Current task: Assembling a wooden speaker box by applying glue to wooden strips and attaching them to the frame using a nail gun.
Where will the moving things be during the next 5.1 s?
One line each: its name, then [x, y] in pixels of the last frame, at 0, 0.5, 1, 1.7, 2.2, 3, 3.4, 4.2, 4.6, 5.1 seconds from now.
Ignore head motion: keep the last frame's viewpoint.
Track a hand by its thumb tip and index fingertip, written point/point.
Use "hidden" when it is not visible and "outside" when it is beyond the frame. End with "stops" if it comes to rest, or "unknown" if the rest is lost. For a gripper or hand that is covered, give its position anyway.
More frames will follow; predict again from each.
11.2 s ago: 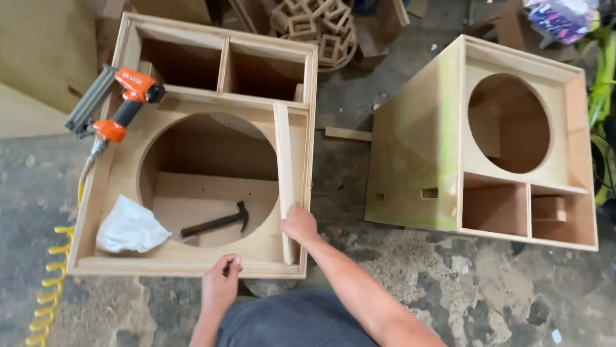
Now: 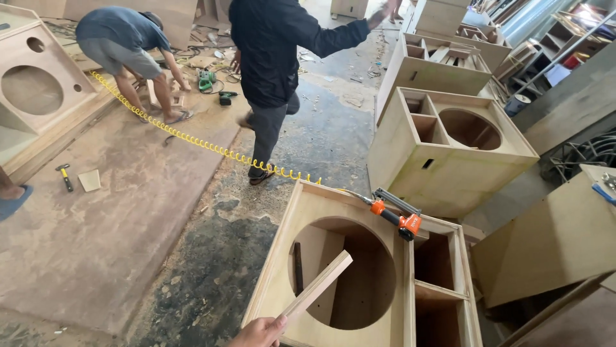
long wooden strip: [303, 301] [316, 305] [325, 309] [346, 305] [349, 285] [341, 285] [340, 290] [343, 280] [344, 263] [343, 247]
white plastic glue bag: hidden hidden outside [415, 297] [413, 280] [410, 267] [417, 272] [384, 298] [362, 325] outside
left hand: [286, 313]/[281, 337] [300, 316]/[294, 338] [311, 314]/[315, 338] [331, 317]/[333, 337] [324, 309]/[327, 329] [318, 304]/[324, 330] [321, 305]/[329, 334] [325, 298]/[338, 323] [323, 288]/[334, 301] [327, 263]/[351, 273]

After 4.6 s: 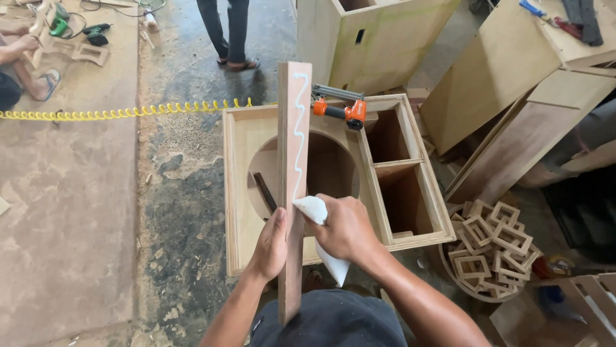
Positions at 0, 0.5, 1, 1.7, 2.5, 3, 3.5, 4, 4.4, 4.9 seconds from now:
long wooden strip: [293, 183] [279, 171] [253, 160] [196, 182] [183, 206] [180, 214] [175, 211] [256, 222] [268, 250] [272, 253]
white plastic glue bag: [325, 236] [323, 266] [330, 285] [340, 295] [341, 314] [340, 309] [353, 285] [393, 244] [397, 251] [412, 252]
left hand: [279, 216]/[297, 221] [266, 197]/[299, 193] [240, 181]/[276, 170] [168, 189]/[199, 157] [140, 202]/[186, 182] [132, 213]/[180, 187] [131, 207]/[181, 182] [242, 257]/[238, 234] [248, 289]/[243, 256] [251, 292]/[246, 257]
right hand: [307, 216]/[314, 216] [303, 245]/[309, 247] [308, 265]/[318, 273] [325, 274]/[336, 284] [320, 290]/[329, 303] [318, 285]/[333, 300] [338, 253]/[351, 271] [375, 210]/[387, 236] [356, 226]/[383, 242] [364, 246]/[393, 249]

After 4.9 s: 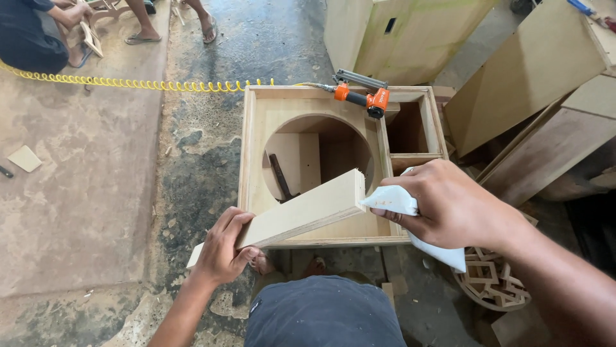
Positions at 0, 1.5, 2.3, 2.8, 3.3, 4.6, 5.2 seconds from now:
long wooden strip: [279, 221] [258, 166] [267, 162] [272, 155] [272, 148] [274, 132] [265, 129]
white plastic glue bag: [419, 222] [326, 127] [322, 100] [327, 105] [322, 136] [325, 187] [333, 214]
left hand: [255, 254]/[254, 223] [231, 159]/[274, 177] [243, 160]/[283, 183] [243, 154]/[284, 172] [246, 146]/[286, 163] [243, 112]/[265, 104] [233, 81]/[264, 87]
right hand: [371, 211]/[400, 218] [321, 79]/[326, 112] [316, 37]/[321, 82] [316, 51]/[326, 90] [303, 88]/[318, 122] [302, 163]/[315, 179] [306, 201]/[328, 212]

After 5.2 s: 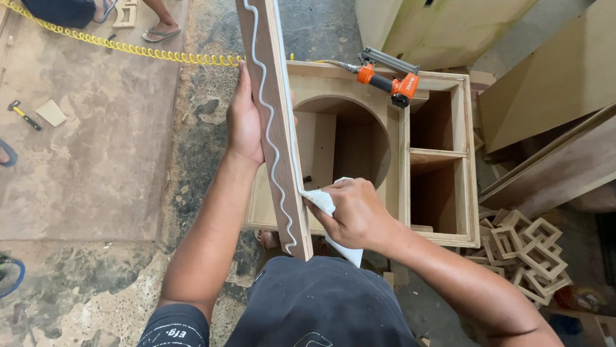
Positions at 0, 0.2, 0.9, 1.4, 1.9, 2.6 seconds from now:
long wooden strip: [274, 120] [265, 117] [244, 113] [182, 125] [149, 194] [89, 277]
white plastic glue bag: [339, 220] [340, 228] [348, 239] [377, 218] [422, 197] [311, 105]
left hand: [242, 65]/[277, 72] [229, 58]/[269, 71] [192, 54]/[231, 61] [136, 93]/[170, 85] [105, 176]/[137, 166] [66, 272]/[98, 279]
right hand: [311, 203]/[334, 216] [315, 217]/[339, 225] [320, 235]/[344, 242] [381, 184]/[381, 209] [445, 172]/[437, 187] [324, 85]/[321, 96]

